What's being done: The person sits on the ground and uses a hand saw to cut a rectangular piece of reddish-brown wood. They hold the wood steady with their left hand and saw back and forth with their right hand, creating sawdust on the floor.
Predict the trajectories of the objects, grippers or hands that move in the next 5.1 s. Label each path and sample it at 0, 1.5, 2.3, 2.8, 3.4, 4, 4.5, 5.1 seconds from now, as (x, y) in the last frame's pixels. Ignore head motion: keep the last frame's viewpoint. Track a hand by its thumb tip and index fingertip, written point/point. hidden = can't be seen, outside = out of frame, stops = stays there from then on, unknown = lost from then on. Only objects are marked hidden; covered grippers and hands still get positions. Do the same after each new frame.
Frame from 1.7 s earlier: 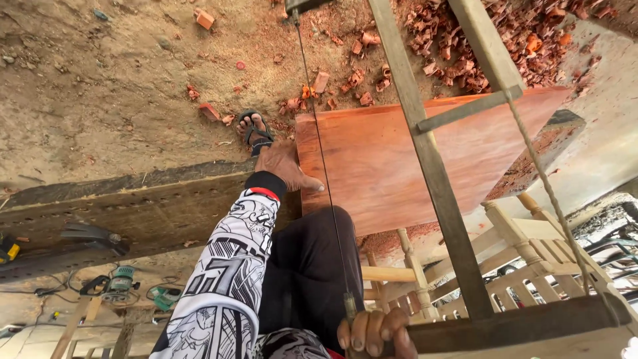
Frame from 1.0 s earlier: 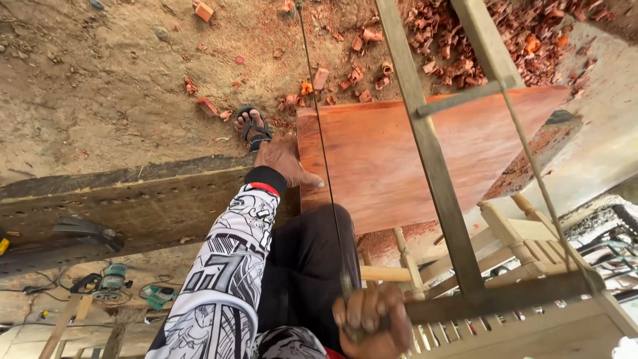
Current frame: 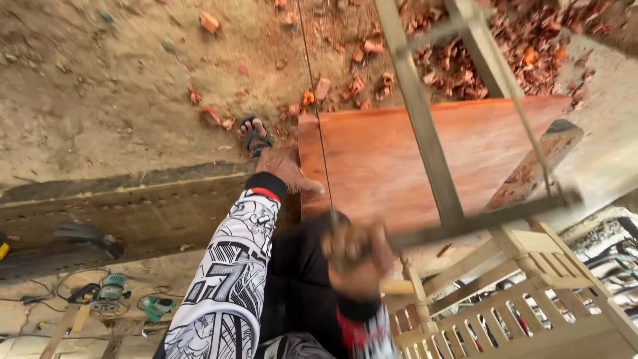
wooden frame bow saw: (402, 56) (420, 134) (397, 43) (395, 19) (415, 101) (417, 119) (421, 128) (421, 133)
left hand: (317, 189)/(301, 151) (319, 191)/(305, 151) (320, 192)/(306, 151) (297, 123)/(303, 135) (295, 127)/(303, 142) (295, 123)/(300, 134) stops
right hand: (393, 235)/(374, 235) (402, 318)/(386, 321) (379, 207)/(359, 222) (374, 172)/(358, 182) (399, 287)/(382, 298) (409, 311)/(387, 322) (408, 313)/(387, 322) (410, 317)/(388, 324)

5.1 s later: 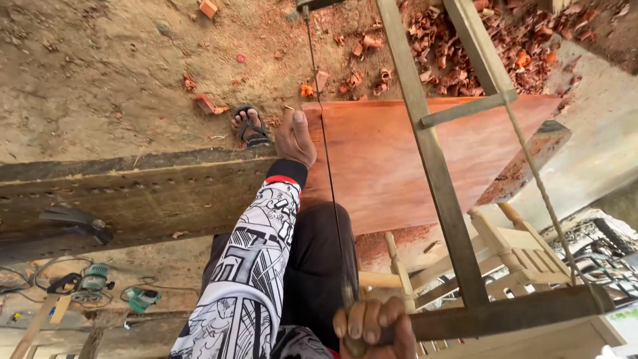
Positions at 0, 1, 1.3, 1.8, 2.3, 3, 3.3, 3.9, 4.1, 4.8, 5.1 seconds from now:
wooden frame bow saw: (422, 123) (400, 47) (414, 98) (418, 113) (416, 101) (408, 71) (408, 79) (407, 75) (394, 24) (415, 98) (405, 61)
right hand: (408, 304)/(387, 311) (390, 212)/(370, 220) (401, 268)/(380, 277) (406, 297)/(382, 301) (405, 281)/(381, 286) (396, 251)/(377, 260) (391, 239)/(371, 251) (387, 236)/(368, 248) (381, 181)/(359, 193) (408, 308)/(382, 293) (386, 218)/(366, 227)

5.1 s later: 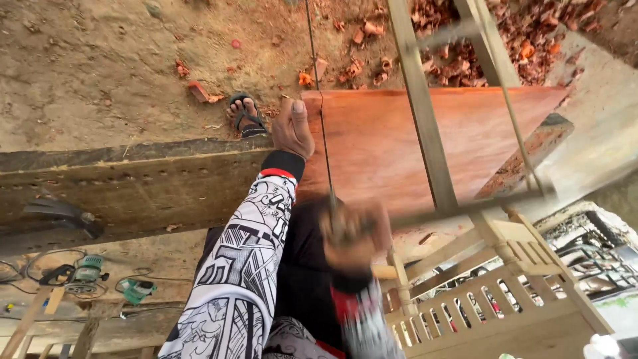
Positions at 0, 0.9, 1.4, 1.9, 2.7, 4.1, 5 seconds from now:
wooden frame bow saw: (410, 51) (412, 64) (422, 114) (402, 16) (410, 54) (421, 130) (407, 33)
left hand: (295, 104)/(298, 119) (299, 81)/(300, 93) (298, 80)/(298, 95) (323, 173)/(293, 128) (321, 173)/(301, 138) (322, 176)/(301, 140) (319, 174)/(298, 143)
right hand: (386, 215)/(366, 224) (389, 229)/(368, 242) (401, 292)/(380, 308) (383, 174)/(363, 183) (390, 234)/(372, 249) (408, 311)/(386, 317) (385, 213)/(364, 223)

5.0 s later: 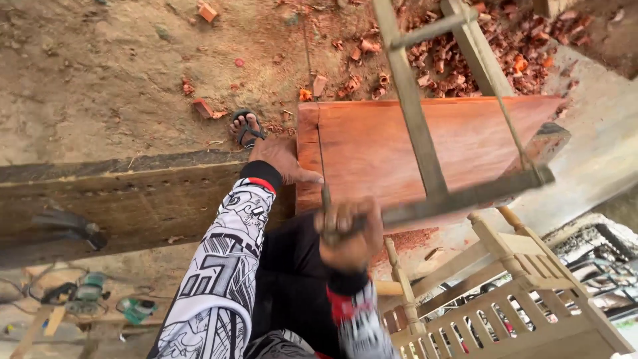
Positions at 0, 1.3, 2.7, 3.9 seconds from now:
wooden frame bow saw: (394, 47) (391, 69) (414, 136) (407, 122)
right hand: (380, 220)/(360, 229) (387, 225)/(366, 233) (415, 330)/(388, 321) (394, 290)/(376, 298)

